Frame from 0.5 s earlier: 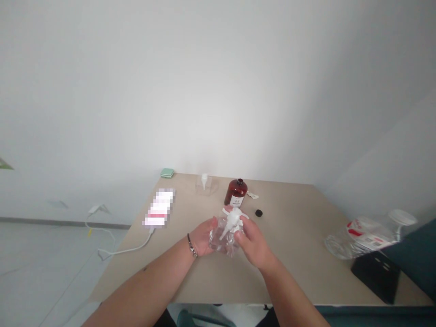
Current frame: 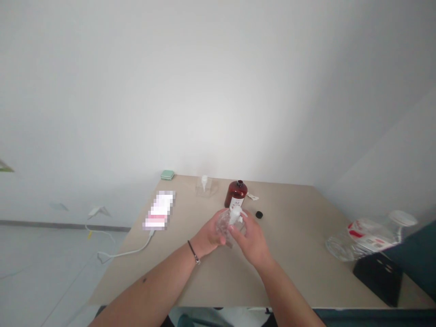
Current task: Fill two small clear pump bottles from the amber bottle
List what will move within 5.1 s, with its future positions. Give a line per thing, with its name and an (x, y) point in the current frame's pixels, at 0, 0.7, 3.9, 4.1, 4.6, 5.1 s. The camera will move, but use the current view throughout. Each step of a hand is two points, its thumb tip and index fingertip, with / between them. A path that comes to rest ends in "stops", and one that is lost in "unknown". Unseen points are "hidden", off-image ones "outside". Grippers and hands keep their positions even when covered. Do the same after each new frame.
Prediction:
small clear pump bottle: (230, 224) (216, 208) (212, 206) (212, 207) (215, 210) (219, 207)
crumpled white tissue: (233, 221) (225, 222) (225, 206) stops
left hand: (224, 238)/(234, 212) (224, 216)/(214, 201) (203, 201)/(204, 191) (214, 209)/(207, 194) (209, 209)/(212, 196) (207, 202)/(208, 193)
right hand: (230, 224)/(230, 212) (230, 204)/(219, 197) (224, 216)/(222, 197) (220, 219)/(222, 198) (230, 212)/(223, 196) unknown

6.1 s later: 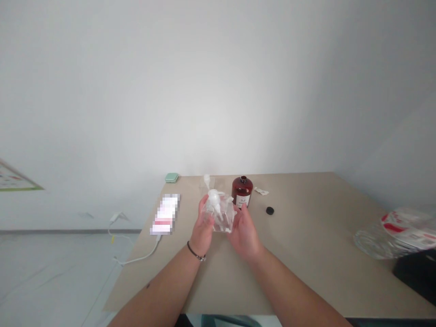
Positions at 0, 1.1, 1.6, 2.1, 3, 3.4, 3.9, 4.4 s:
small clear pump bottle: (220, 212) (219, 203) (228, 211) (221, 204) (227, 212) (218, 206) (207, 200) (215, 202)
crumpled white tissue: (230, 204) (231, 212) (234, 216) (228, 215) (232, 213) (227, 220) (244, 205) (254, 204)
left hand: (211, 217)/(208, 196) (223, 212)/(203, 194) unknown
right hand: (240, 200)/(222, 198) (249, 198)/(225, 195) (244, 200)/(222, 201) (243, 199)/(218, 198) (245, 199)/(225, 201) (238, 201)/(215, 206) (251, 199)/(240, 194) unknown

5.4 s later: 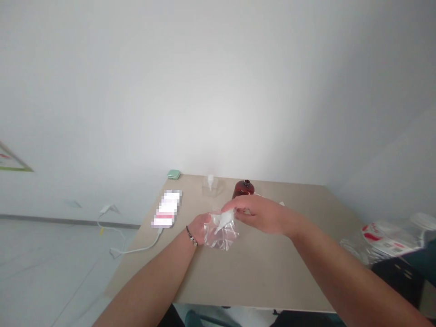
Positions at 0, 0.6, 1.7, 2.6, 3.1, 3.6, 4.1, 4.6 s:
small clear pump bottle: (221, 231) (226, 178) (223, 187) stops
small clear pump bottle: (211, 186) (211, 186) (211, 186) (210, 185) (208, 189) (206, 185) (224, 212) (228, 217)
left hand: (215, 216)/(227, 221) (209, 194)/(219, 199) (209, 199)/(202, 188) (208, 199)/(200, 188) (209, 199)/(200, 187) (201, 196)/(195, 187) (217, 215)/(217, 196) (232, 225)/(223, 202)
right hand: (234, 213)/(223, 215) (231, 166)/(226, 166) (227, 180)/(224, 178) (218, 172)/(210, 169) (212, 176)/(207, 178) (214, 165)/(207, 165) (232, 205)/(222, 206) (244, 212)/(240, 205)

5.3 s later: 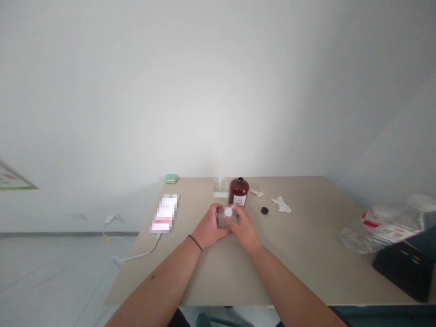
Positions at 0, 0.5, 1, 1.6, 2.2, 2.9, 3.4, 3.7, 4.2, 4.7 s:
left hand: (232, 230)/(223, 208) (232, 230)/(223, 209) (232, 230)/(223, 207) (230, 230)/(223, 204) (229, 229)/(231, 205) (229, 229)/(229, 202) (230, 230)/(230, 201) (229, 230)/(229, 201) (229, 231)/(230, 204) (229, 230)/(229, 204)

